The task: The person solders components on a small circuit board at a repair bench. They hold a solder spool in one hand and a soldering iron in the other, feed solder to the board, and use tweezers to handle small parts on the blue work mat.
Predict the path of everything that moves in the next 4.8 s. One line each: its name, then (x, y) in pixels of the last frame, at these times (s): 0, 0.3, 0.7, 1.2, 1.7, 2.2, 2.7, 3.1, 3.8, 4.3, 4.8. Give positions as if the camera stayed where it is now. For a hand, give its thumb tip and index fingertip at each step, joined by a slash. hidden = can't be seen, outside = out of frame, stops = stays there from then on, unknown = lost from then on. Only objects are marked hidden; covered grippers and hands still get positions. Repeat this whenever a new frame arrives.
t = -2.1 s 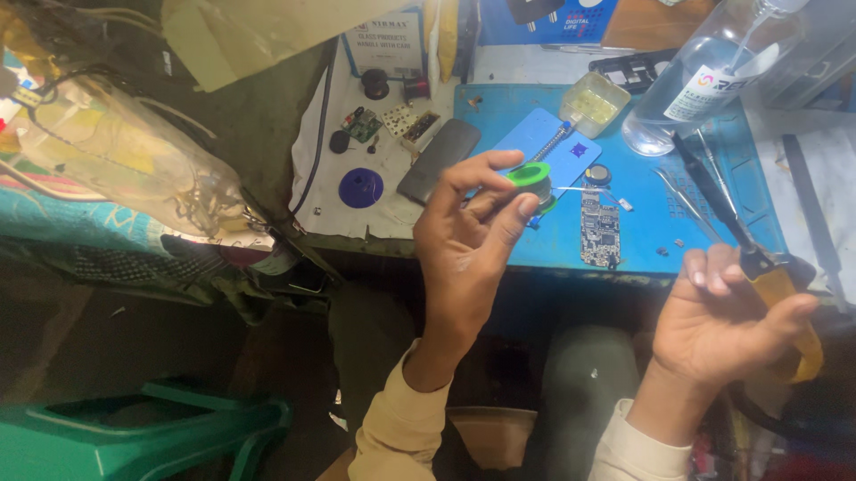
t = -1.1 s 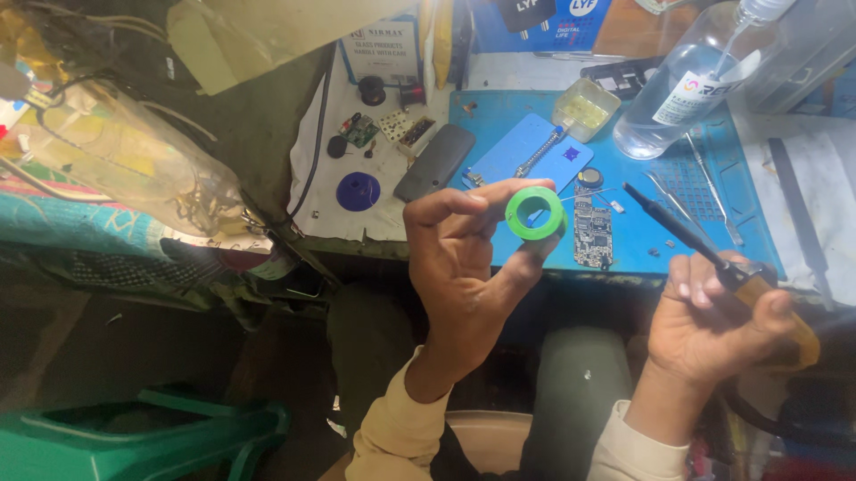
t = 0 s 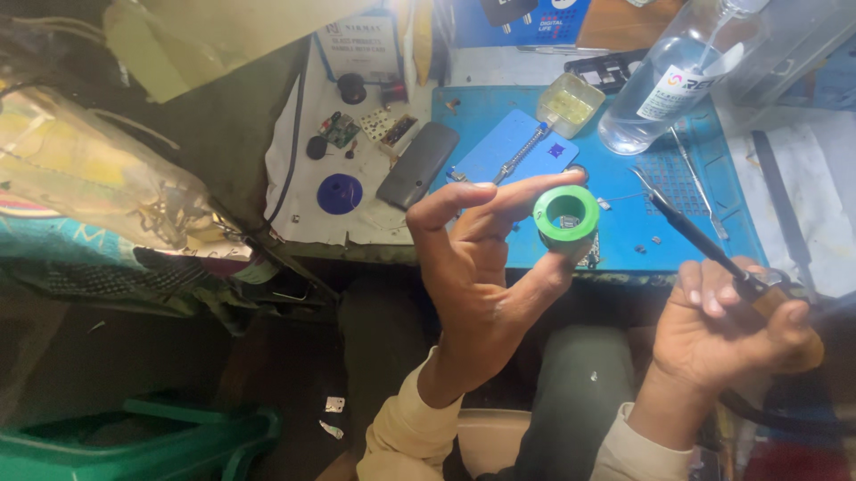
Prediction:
green solder wire spool: (566, 216) (566, 215) (577, 221) (586, 226) (584, 223) (582, 223) (581, 218) (570, 211) (499, 216) (502, 219) (506, 222)
yellow-handled soldering iron: (753, 287) (754, 285) (756, 283) (760, 284) (759, 285) (758, 282) (760, 283) (757, 289) (674, 313) (651, 319) (650, 316)
left hand: (578, 247)/(493, 202) (573, 250)/(492, 203) (587, 254)/(502, 206) (594, 261)/(511, 215) (591, 256)/(508, 217) (589, 256)/(507, 216) (588, 253)/(507, 211) (577, 246)/(499, 204) (511, 221)/(491, 152) (505, 231)/(490, 158) (506, 237)/(491, 159)
right hand: (802, 320)/(755, 303) (802, 318)/(751, 298) (806, 316)/(752, 299) (808, 318)/(752, 300) (809, 318)/(756, 299) (808, 315)/(753, 298) (808, 315)/(754, 300) (811, 323)/(757, 303) (703, 338)/(704, 313) (666, 339)/(669, 306) (665, 335)/(670, 304)

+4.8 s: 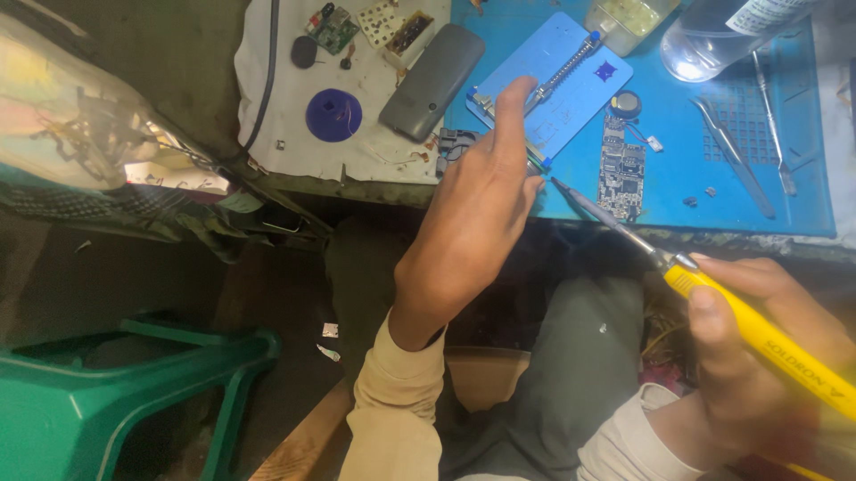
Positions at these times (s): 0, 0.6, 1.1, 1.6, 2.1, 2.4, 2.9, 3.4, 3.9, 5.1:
green solder wire spool: (534, 160) hidden hidden hidden (526, 148) (507, 142) (637, 222) (660, 240) (651, 232) (652, 237)
yellow-handled soldering iron: (685, 277) (687, 280) (687, 280) (668, 264) (667, 247) outside outside outside outside outside
left hand: (531, 178)/(525, 79) (530, 178)/(524, 81) (531, 177)/(522, 84) (526, 168)/(524, 79) (532, 160)/(508, 67) (526, 149)/(483, 59) (639, 261)/(553, 109) (666, 278)/(587, 126) (661, 269)/(572, 130) (661, 277)/(570, 132)
right hand: (701, 299)/(708, 265) (707, 302)/(712, 267) (707, 297)/(713, 264) (647, 341)/(667, 272) (678, 341)/(707, 258) outside outside/(851, 339) outside/(853, 332) outside outside

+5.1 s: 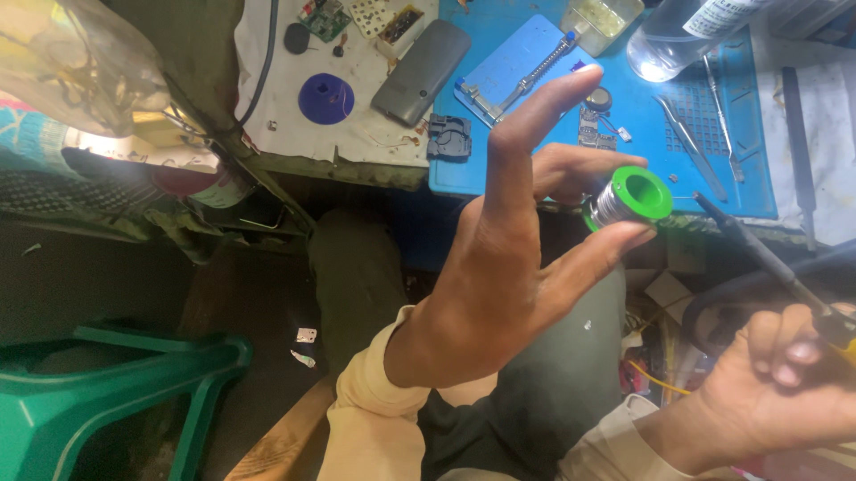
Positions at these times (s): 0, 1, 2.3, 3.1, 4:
green solder wire spool: (631, 199) (643, 216) (450, 108) (421, 104) (452, 106)
yellow-handled soldering iron: (832, 325) (831, 324) (639, 228) (706, 176) (785, 170)
left hand: (638, 241)/(561, 101) (648, 259)/(568, 102) (474, 157)/(304, 86) (441, 147)/(260, 52) (472, 161)/(315, 76)
right hand: outside/(828, 343) outside/(815, 350) (656, 271)/(652, 233) (742, 173)/(722, 180) outside/(816, 214)

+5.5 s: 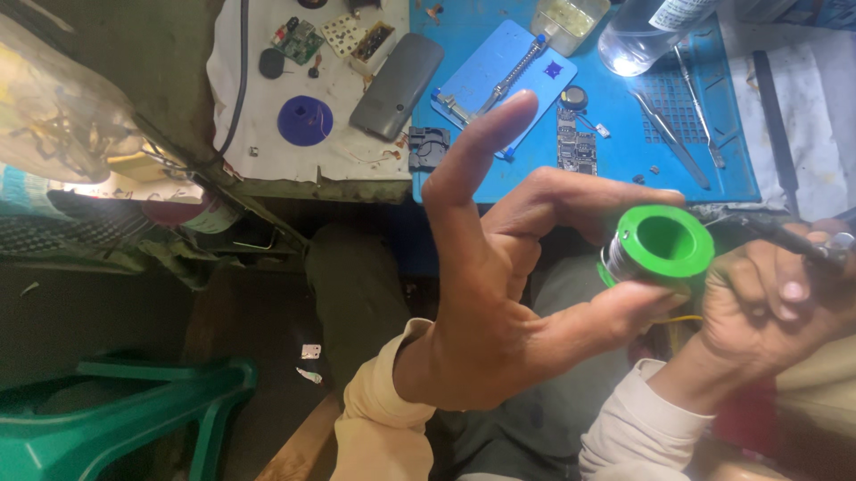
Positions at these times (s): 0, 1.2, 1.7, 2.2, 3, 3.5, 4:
green solder wire spool: (657, 249) (662, 253) (655, 243) (488, 128) (499, 161) (481, 147) (478, 149)
yellow-handled soldering iron: (829, 254) (824, 258) (825, 259) (816, 237) (792, 262) (778, 257) (773, 256)
left hand: (651, 295)/(513, 148) (649, 315)/(520, 157) (648, 298)/(518, 149) (495, 139)/(477, 40) (508, 175)/(512, 114) (473, 148)/(480, 116) (467, 163)/(473, 134)
right hand: outside/(822, 276) (842, 266)/(820, 284) (848, 278)/(832, 274) (846, 285)/(806, 311) (828, 288)/(773, 299) (822, 271)/(776, 273) (818, 272)/(782, 272)

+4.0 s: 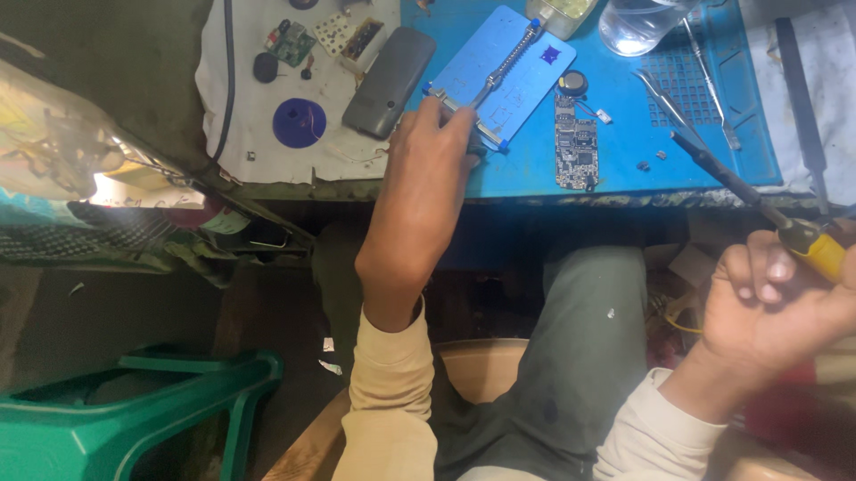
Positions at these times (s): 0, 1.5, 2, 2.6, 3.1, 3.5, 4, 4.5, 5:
yellow-handled soldering iron: (805, 240) (662, 262) (685, 273) (644, 264) (640, 262) (635, 270) (637, 267) (642, 256) (639, 254)
flat metal file: (801, 106) (801, 106) (801, 106) (801, 106) (801, 106) (801, 106) (814, 133) outside (768, 232)
left hand: (466, 156)/(470, 126) (661, 288)/(673, 259) (678, 281)/(683, 269) (644, 271)/(648, 274) (642, 266)/(643, 265) (636, 277)/(637, 276) (639, 272)/(638, 280) (645, 261)/(642, 263) (640, 261)/(635, 270)
right hand: outside/(815, 258) (696, 246)/(650, 272) (596, 375)/(587, 369) (617, 337)/(626, 323) (599, 287)/(603, 280) (589, 301)/(602, 288) (810, 177)/(826, 149) (851, 148)/outside (755, 296)/(768, 260)

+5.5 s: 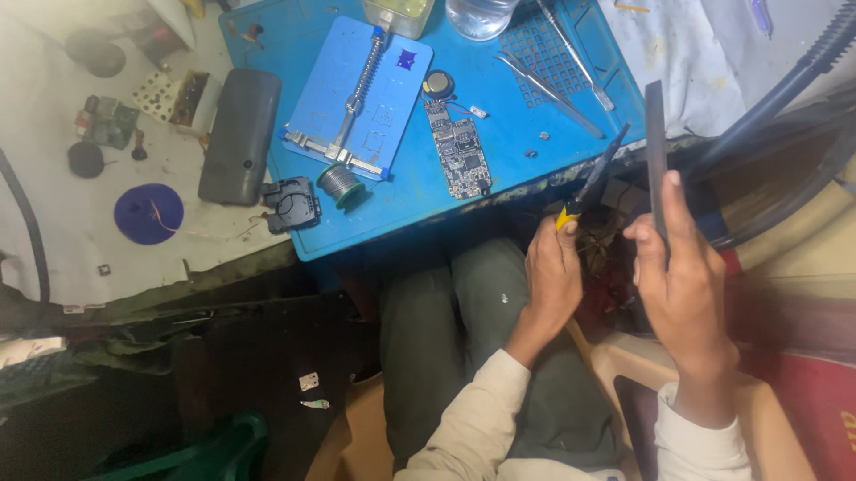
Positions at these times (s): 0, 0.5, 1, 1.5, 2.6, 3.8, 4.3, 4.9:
flat metal file: (657, 167) (637, 157) (643, 161) (621, 132) (640, 139) (632, 138) (636, 151) (646, 154)
right hand: (647, 233)/(671, 179) (644, 224)/(654, 178) (653, 215)/(664, 167) (636, 210)/(638, 160) (652, 210)/(663, 163) (643, 200)/(649, 147) (653, 199)/(660, 147) (655, 203)/(664, 151)

